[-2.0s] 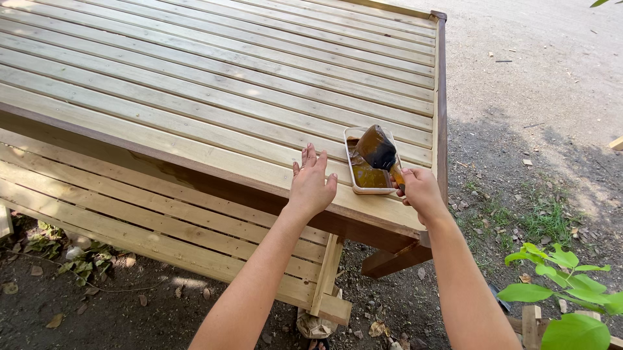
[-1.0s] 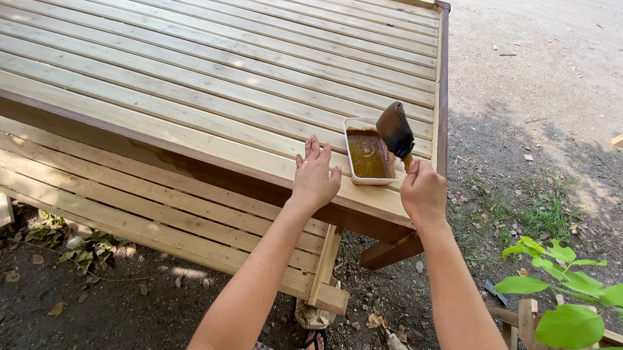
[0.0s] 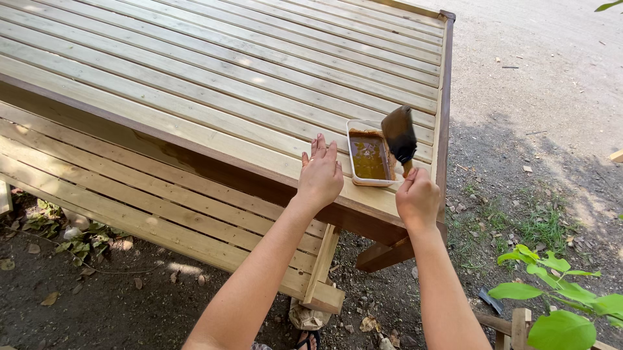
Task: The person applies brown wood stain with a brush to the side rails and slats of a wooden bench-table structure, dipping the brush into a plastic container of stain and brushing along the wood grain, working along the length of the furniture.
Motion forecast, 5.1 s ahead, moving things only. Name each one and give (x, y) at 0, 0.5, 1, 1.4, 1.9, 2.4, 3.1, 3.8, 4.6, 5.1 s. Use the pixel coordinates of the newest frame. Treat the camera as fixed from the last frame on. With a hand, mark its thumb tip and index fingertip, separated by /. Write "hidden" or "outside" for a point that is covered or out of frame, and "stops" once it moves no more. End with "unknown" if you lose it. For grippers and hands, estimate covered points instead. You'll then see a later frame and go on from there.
paintbrush with dark bristles and wooden handle: (403, 146) (396, 164) (381, 150) (234, 149) (177, 133) (160, 135) (209, 158) (202, 149) (230, 163) (203, 154)
left hand: (337, 164)/(332, 142) (337, 166)/(331, 144) (315, 169)/(306, 148) (197, 193)/(179, 179) (158, 219)/(139, 208) (130, 183)/(113, 172) (136, 184)/(122, 175) (157, 181)/(137, 167) (149, 184)/(125, 171) (149, 181)/(121, 171)
right hand: (413, 171)/(410, 178) (409, 180)/(410, 188) (392, 170)/(397, 169) (257, 158)/(260, 150) (197, 130)/(193, 131) (170, 130)/(172, 130) (217, 153)/(217, 154) (217, 146)/(220, 148) (252, 167)/(243, 166) (228, 168)/(215, 163)

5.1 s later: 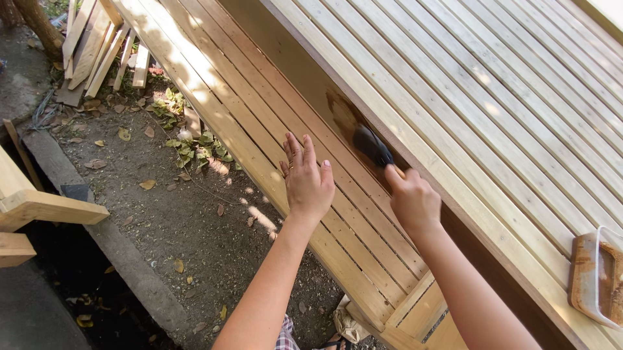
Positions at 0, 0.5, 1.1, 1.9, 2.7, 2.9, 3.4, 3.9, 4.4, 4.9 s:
paintbrush with dark bristles and wooden handle: (380, 155) (351, 137) (366, 142) (385, 177) (385, 183) (338, 136) (356, 169) (352, 167) (343, 148) (341, 129)
left hand: (326, 160)/(303, 135) (321, 166)/(300, 141) (368, 167)/(366, 180) (397, 186)/(392, 196) (397, 193)/(397, 202) (354, 142)/(363, 152) (368, 171)/(374, 185) (368, 174)/(374, 184) (359, 154)/(360, 163) (357, 138)/(364, 152)
right hand: (399, 182)/(388, 171) (364, 164)/(356, 152) (372, 166)/(385, 165) (475, 206)/(476, 199) (461, 181)/(453, 169) (462, 181)/(452, 172) (448, 179)/(440, 173) (448, 185)/(441, 179) (440, 184)/(433, 178) (459, 181)/(452, 174)

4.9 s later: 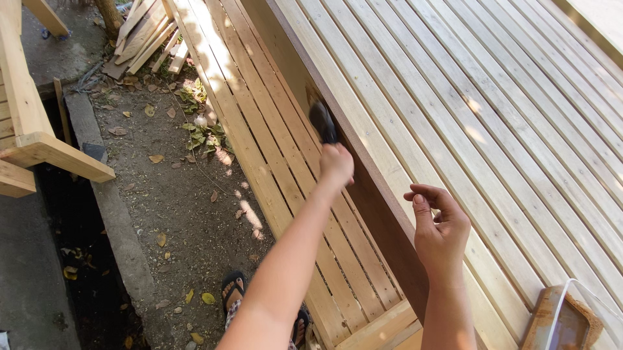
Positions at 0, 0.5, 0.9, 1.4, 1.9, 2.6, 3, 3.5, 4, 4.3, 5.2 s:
paintbrush with dark bristles and wooden handle: (326, 131) (353, 178) (337, 159) (296, 86) (300, 81) (292, 68) (336, 155) (334, 147) (302, 95) (323, 140) (320, 146)
left hand: (339, 143)/(345, 159) (360, 188)/(355, 193) (346, 173)/(345, 182) (308, 92)/(315, 106) (311, 88)/(313, 103) (302, 73)/(308, 90) (346, 176)/(342, 187) (343, 160)/(340, 171) (315, 103)/(313, 116) (328, 149)/(321, 159) (329, 157)/(329, 164)
right hand: (419, 196)/(414, 189) (405, 188)/(401, 182) (375, 167)/(380, 149) (362, 122)/(360, 103) (376, 124)/(364, 102) (375, 122)/(373, 99) (365, 122)/(360, 99) (381, 140)/(376, 118) (383, 152)/(375, 130) (365, 145)/(357, 124) (361, 149)/(352, 130)

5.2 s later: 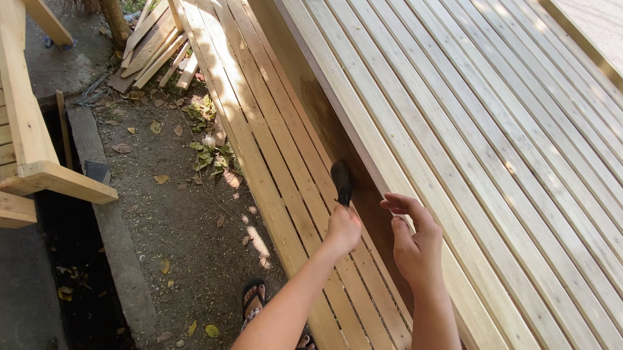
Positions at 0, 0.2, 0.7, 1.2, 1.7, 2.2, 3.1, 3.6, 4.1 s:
paintbrush with dark bristles and wooden handle: (343, 192) (339, 185) (355, 221) (350, 220) (343, 206) (349, 198) (322, 145) (320, 136) (337, 124)
left hand: (353, 204)/(351, 210) (347, 197)/(352, 203) (362, 237)/(365, 241) (363, 236)/(364, 240) (355, 225)/(347, 224) (362, 207)/(355, 213) (338, 159)/(341, 170) (326, 148)/(330, 156) (344, 139)/(356, 146)
right hand: (398, 216)/(389, 195) (405, 219)/(396, 196) (416, 227)/(405, 203) (429, 237)/(418, 214) (422, 243)/(412, 220) (438, 253)/(427, 230) (394, 206)/(383, 190) (368, 186)/(360, 173) (344, 158)/(346, 151)

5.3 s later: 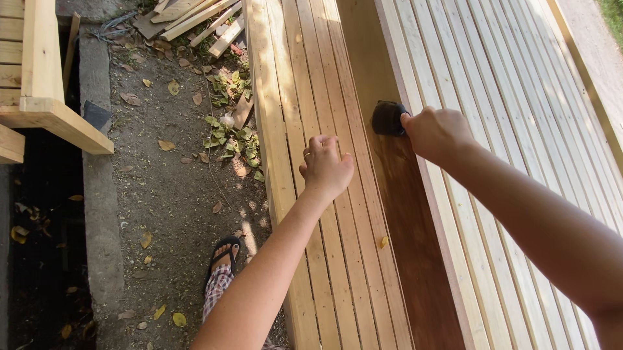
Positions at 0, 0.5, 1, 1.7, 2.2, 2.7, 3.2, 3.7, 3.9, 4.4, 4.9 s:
paintbrush with dark bristles and wooden handle: (394, 120) (388, 168) (402, 191) (385, 88) (380, 101) (375, 131) (390, 154) (414, 202) (411, 137) (399, 160) (427, 258)
left hand: (345, 157)/(332, 139) (342, 159)/(332, 139) (333, 159)/(323, 141) (334, 142)/(326, 126) (341, 120)/(335, 105) (344, 117)/(338, 103) (363, 123)/(358, 108) (364, 123)/(359, 108) (368, 123)/(363, 108) (372, 138)/(369, 123) (373, 160)/(372, 144)
right hand: (413, 138)/(412, 134) (397, 169)/(408, 177) (415, 192)/(412, 186) (397, 101)/(404, 105) (392, 111)/(396, 112) (386, 140)/(391, 144) (407, 163)/(400, 157) (430, 202)/(416, 190) (445, 158)/(428, 148) (421, 179)/(418, 169) (429, 291)/(442, 295)

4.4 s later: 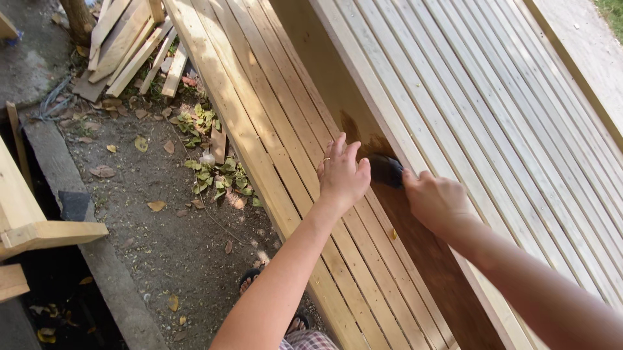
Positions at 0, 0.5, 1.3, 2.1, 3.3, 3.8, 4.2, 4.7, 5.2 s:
paintbrush with dark bristles and wooden handle: (393, 174) (442, 252) (363, 173) (369, 200) outside (391, 203) (438, 284) (453, 318) (408, 255)
left hand: (363, 161)/(354, 145) (370, 183)/(364, 165) (360, 155)/(359, 139) (353, 186)/(358, 146) (401, 206)/(405, 168) (382, 185)/(387, 147) (405, 202)/(412, 165) (399, 224)/(406, 189) (393, 209)/(401, 172)
right hand: (419, 188)/(414, 177) (453, 282)/(465, 283) (373, 192)/(374, 192) (379, 220)/(384, 216) outside (397, 211)/(401, 222) (448, 303)/(446, 313) (462, 338)/(463, 349) (421, 269)/(420, 277)

